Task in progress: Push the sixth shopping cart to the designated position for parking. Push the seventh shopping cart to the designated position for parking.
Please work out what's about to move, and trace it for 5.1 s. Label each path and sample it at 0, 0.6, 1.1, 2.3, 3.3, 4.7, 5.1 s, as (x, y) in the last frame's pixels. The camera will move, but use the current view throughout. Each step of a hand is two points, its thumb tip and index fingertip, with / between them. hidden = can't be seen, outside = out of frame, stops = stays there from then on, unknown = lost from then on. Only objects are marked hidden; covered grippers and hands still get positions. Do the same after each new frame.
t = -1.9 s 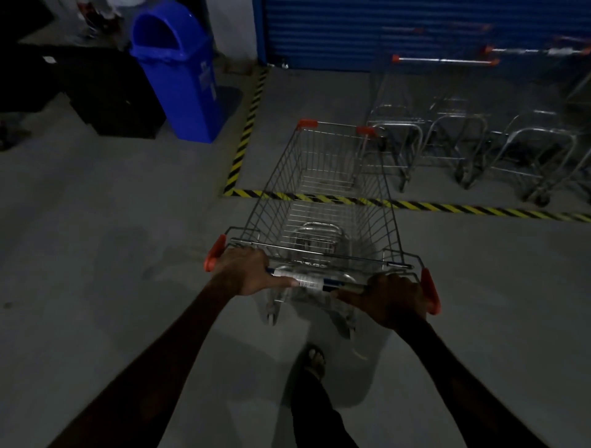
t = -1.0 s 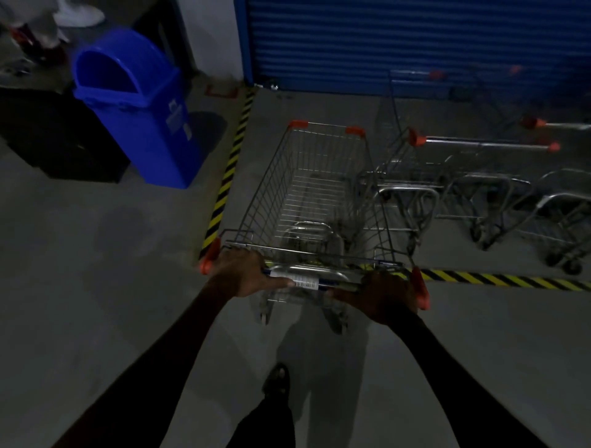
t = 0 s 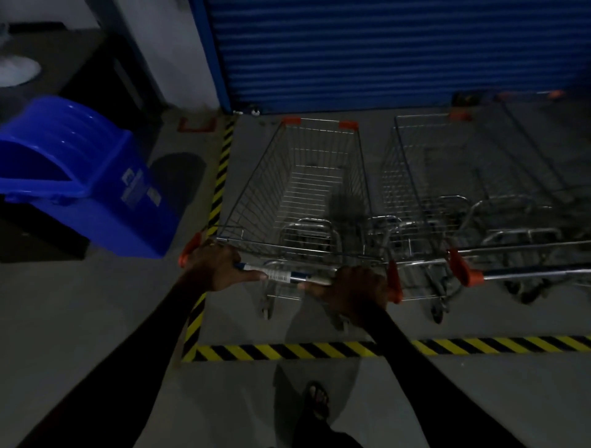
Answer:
wire shopping cart with white handle label: (305, 203) (274, 158) (244, 160) (291, 250) (291, 250) (258, 169) (250, 202)
left hand: (268, 271)/(232, 276) (252, 230)/(230, 233) (268, 248)/(269, 233) (494, 441)/(496, 423) (371, 329)/(371, 310) (250, 236)/(224, 237) (257, 263)/(235, 256)
right hand: (300, 287)/(341, 292) (279, 237)/(316, 248) (318, 251)/(336, 239) outside (457, 364)/(480, 354) (285, 240)/(325, 258) (296, 262)/(340, 277)

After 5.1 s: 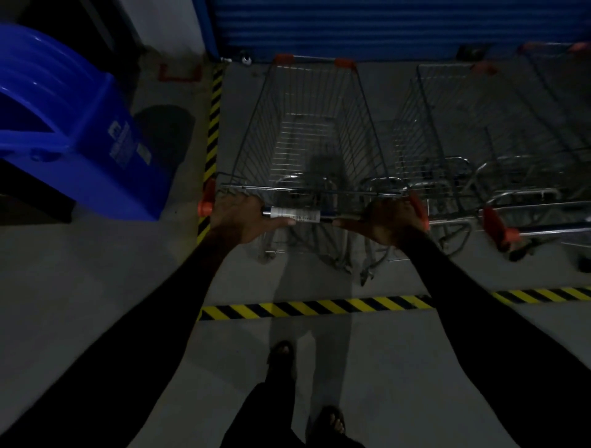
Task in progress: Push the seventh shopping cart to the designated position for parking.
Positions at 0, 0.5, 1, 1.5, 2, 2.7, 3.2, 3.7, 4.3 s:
wire shopping cart with white handle label: (312, 148) (319, 273) (273, 374) (238, 358) (230, 218) (224, 171) (231, 176) stops
left hand: (290, 221)/(259, 214) (294, 348)/(244, 353) outside outside (196, 325)/(168, 311) (187, 266)/(156, 263) (190, 271)/(161, 271) (188, 267)/(165, 271) (169, 263)/(165, 262)
right hand: (337, 219)/(379, 234) (350, 351)/(399, 355) outside outside (246, 321)/(291, 307) (231, 262)/(277, 259) (247, 265)/(286, 256) (239, 267)/(282, 267) (269, 265)/(281, 259)

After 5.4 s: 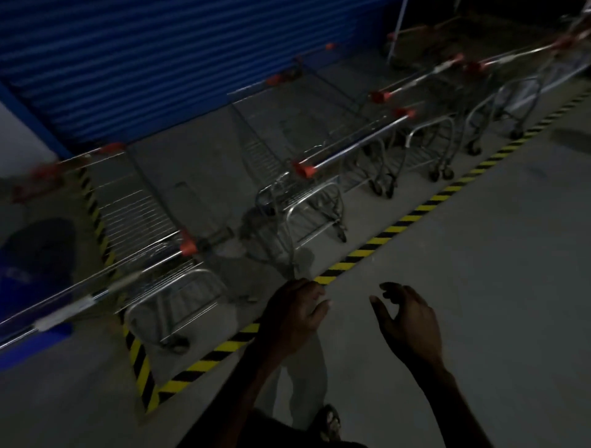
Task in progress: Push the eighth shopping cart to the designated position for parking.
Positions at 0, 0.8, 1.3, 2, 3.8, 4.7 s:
wire shopping cart missing one corner cap: (305, 152) (305, 152) (302, 139) (300, 149) (312, 201) (257, 155)
left hand: (330, 299)/(322, 298) (379, 195)/(372, 204) (349, 154)/(336, 152) (365, 159)/(338, 189) (365, 270)/(326, 294) (280, 191)/(254, 212)
right hand: (371, 297)/(380, 286) (421, 200)/(425, 194) (377, 136)/(378, 123) (390, 141)/(395, 149) (410, 243)/(423, 232) (312, 174)/(338, 172)

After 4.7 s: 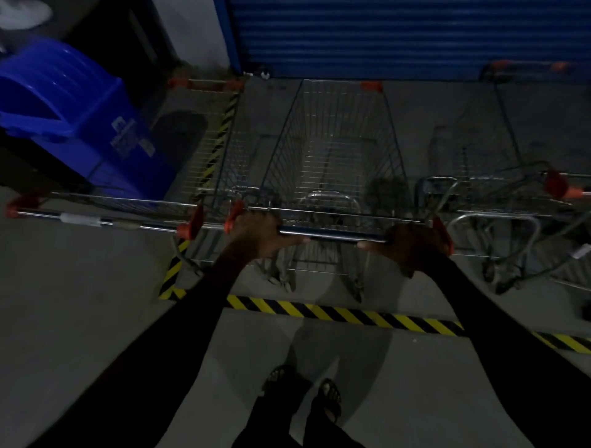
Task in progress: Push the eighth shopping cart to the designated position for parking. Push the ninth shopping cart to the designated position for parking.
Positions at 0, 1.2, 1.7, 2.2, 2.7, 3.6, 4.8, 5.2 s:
wire shopping cart missing one corner cap: (337, 171) (332, 174) (338, 175) (339, 172) (341, 170) (325, 176) stops
left hand: (308, 237)/(278, 234) (306, 243)/(272, 244) (305, 240)/(278, 240) (296, 243)/(285, 231) (295, 249)/(290, 233) (460, 367)/(459, 339) outside outside
right hand: (361, 242)/(400, 258) (363, 243)/(395, 253) (367, 237)/(399, 258) (369, 236)/(384, 247) (366, 232)/(380, 237) (529, 418)/(552, 415) outside outside

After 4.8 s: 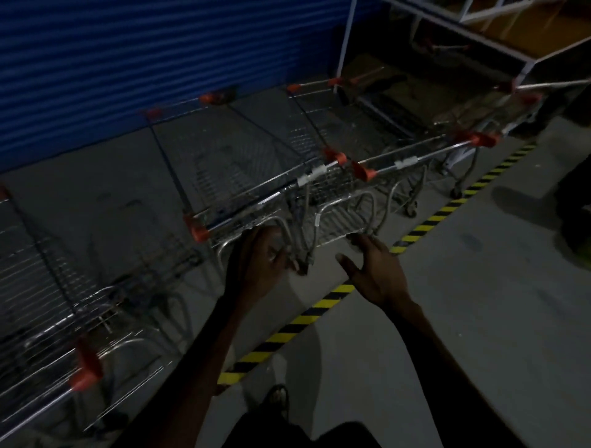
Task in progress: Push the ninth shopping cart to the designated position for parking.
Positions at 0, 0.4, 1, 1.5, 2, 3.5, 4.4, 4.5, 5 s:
wire shopping cart with red corners: (235, 171) (231, 172) (219, 182) (218, 210) (233, 254) (211, 219) (195, 221) stops
left hand: (285, 248)/(281, 235) (267, 206)/(253, 204) (273, 221)/(236, 238) (280, 285)/(243, 317) (314, 397)/(265, 437) (247, 309)/(209, 325) (205, 314)/(170, 333) (203, 313)/(171, 329) (202, 314)/(172, 327)
right hand: (338, 255)/(349, 237) (310, 186)/(314, 172) (312, 190)/(316, 193) (322, 251)/(322, 236) (353, 341)/(354, 322) (291, 277)/(304, 264) (253, 282)/(284, 267) (252, 282)/(283, 266) (251, 280)/(275, 265)

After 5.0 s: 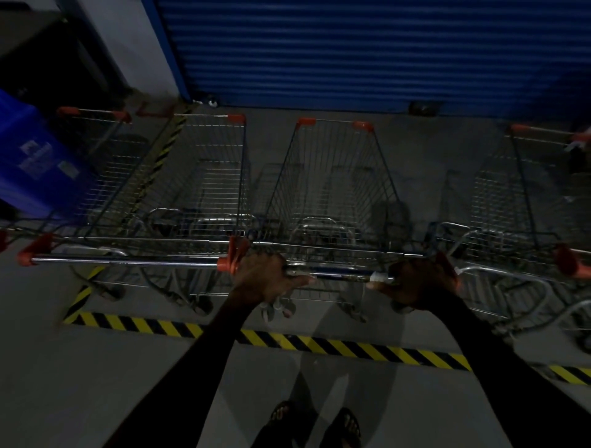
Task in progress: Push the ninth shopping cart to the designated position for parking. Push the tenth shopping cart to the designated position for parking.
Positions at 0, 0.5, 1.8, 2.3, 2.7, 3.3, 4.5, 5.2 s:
wire shopping cart with blue handle: (549, 211) (549, 211) (549, 211) (549, 211) (549, 211) (552, 220) (556, 271) (570, 348)
left hand: (317, 278)/(288, 272) (310, 278)/(282, 274) (497, 361)/(487, 348) outside outside outside outside outside
right hand: (368, 280)/(393, 284) (358, 281)/(369, 277) (543, 388)/(557, 384) outside outside outside outside outside

